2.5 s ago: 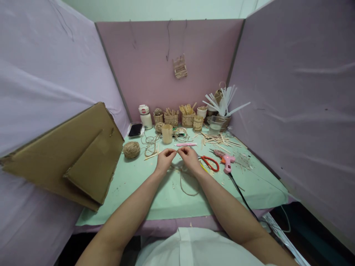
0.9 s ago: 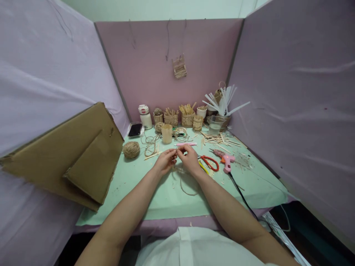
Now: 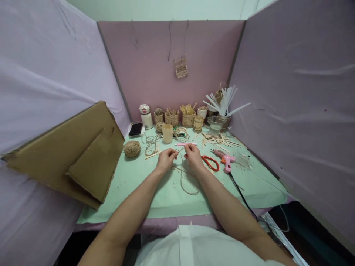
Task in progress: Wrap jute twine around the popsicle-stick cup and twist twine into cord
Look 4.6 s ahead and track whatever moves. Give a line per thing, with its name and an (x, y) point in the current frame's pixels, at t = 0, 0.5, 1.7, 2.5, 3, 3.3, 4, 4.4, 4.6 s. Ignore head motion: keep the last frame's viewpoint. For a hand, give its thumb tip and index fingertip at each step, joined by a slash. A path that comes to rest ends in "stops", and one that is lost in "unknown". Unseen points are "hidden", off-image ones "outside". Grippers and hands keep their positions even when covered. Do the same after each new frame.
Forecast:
right hand: (185, 145)/(186, 148) (184, 146)/(184, 148) (187, 144)/(188, 146) (180, 152)/(176, 151) (179, 149)/(179, 151) stops

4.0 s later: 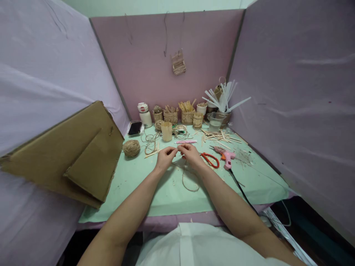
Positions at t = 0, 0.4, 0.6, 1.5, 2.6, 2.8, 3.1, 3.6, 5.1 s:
right hand: (178, 146)/(179, 149) (178, 146)/(179, 149) (178, 147)/(178, 150) (180, 148)/(177, 147) (177, 147)/(177, 149) (178, 147)/(178, 149) (179, 147)/(179, 149) (186, 143)/(186, 146) (179, 145)/(178, 149)

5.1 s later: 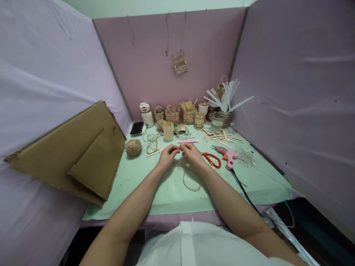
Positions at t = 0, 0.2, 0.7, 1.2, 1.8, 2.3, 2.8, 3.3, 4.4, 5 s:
right hand: (181, 145)/(180, 149) (180, 146)/(181, 148) (185, 143)/(186, 145) (185, 142)/(185, 146) (180, 150)/(176, 148) (181, 146)/(181, 148) (181, 147)/(182, 150) (189, 150)/(186, 147) (230, 172)/(228, 166) (180, 142)/(179, 143)

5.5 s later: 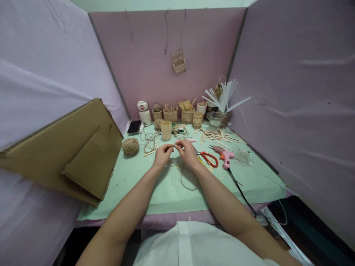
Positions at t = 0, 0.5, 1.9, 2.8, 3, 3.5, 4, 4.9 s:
right hand: (176, 145)/(175, 146) (177, 144)/(176, 146) (176, 145)/(178, 143) (178, 144)/(177, 145) (177, 145)/(176, 146) (177, 147)/(176, 148) (176, 145)/(176, 147) (183, 140)/(179, 138)

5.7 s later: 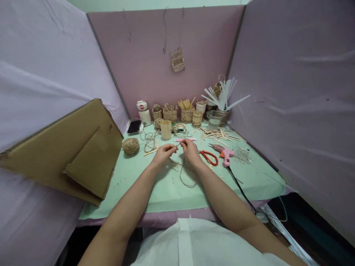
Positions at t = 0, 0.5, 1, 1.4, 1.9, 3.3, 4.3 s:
right hand: (182, 143)/(179, 145) (180, 145)/(176, 138) (177, 144)/(176, 145) stops

